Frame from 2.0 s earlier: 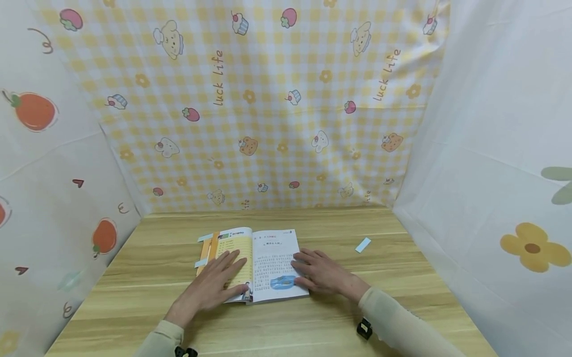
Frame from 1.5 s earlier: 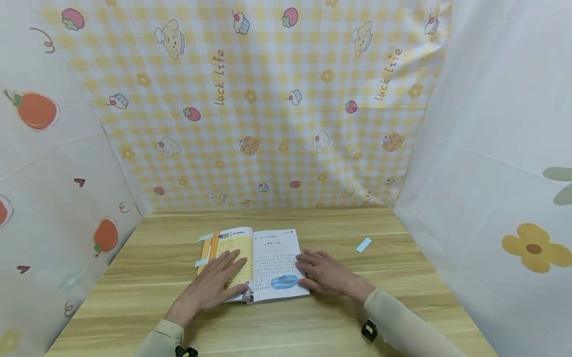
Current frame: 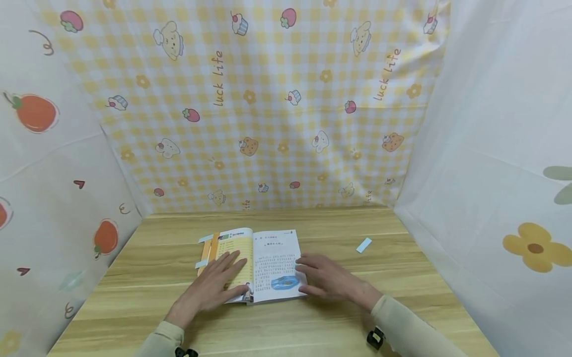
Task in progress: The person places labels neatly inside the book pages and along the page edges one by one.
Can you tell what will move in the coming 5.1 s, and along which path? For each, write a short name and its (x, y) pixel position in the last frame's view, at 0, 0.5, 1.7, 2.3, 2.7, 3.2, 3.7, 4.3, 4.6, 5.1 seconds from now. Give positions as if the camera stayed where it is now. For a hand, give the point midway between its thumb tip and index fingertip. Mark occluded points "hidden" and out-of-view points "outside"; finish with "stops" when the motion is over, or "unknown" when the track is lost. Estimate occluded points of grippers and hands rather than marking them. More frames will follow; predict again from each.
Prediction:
right hand: (295, 282) (296, 294) (300, 295) (299, 294) (299, 294) (299, 293) (299, 288) (301, 282) (298, 279) (295, 274)

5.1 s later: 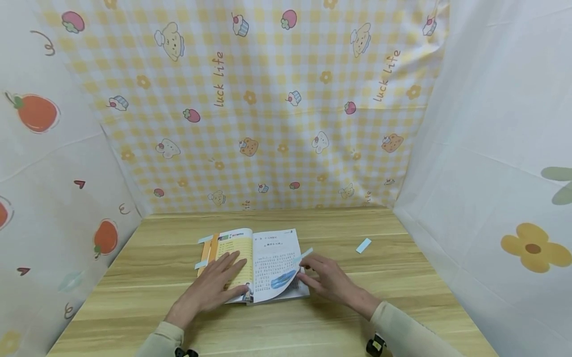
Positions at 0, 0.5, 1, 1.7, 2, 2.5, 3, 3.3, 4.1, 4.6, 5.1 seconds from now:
right hand: (295, 274) (291, 273) (286, 274) (274, 276) (269, 277) (264, 279) (257, 285) (252, 288) (246, 294) (247, 297) (254, 295)

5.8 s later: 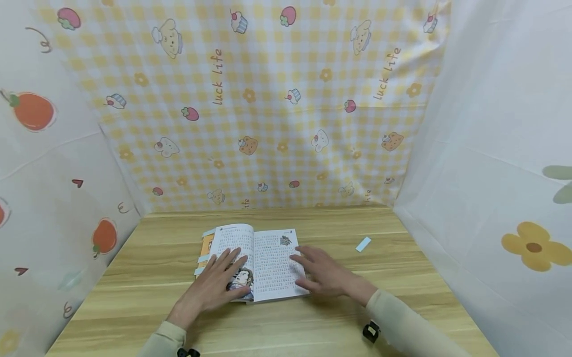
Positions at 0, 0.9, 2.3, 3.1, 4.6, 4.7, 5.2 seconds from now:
right hand: (290, 271) (341, 242) (359, 242) (360, 242) (363, 237) stops

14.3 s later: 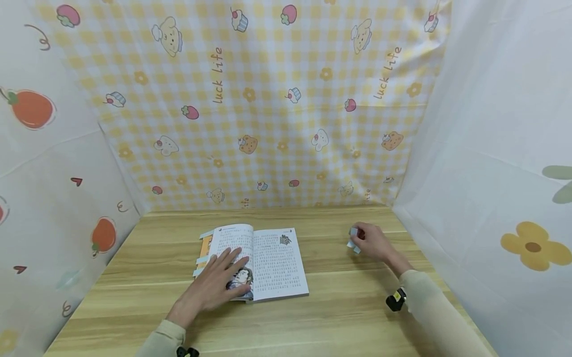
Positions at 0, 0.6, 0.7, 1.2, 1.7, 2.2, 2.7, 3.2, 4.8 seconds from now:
light blue sticky label: (352, 237) (339, 243) (337, 245) (326, 255) (316, 262) (308, 267) (307, 269) (307, 270) (299, 273)
right hand: (349, 238) (335, 246) (332, 247) (321, 258) (310, 268) (302, 274) (300, 276) (300, 276) (297, 284)

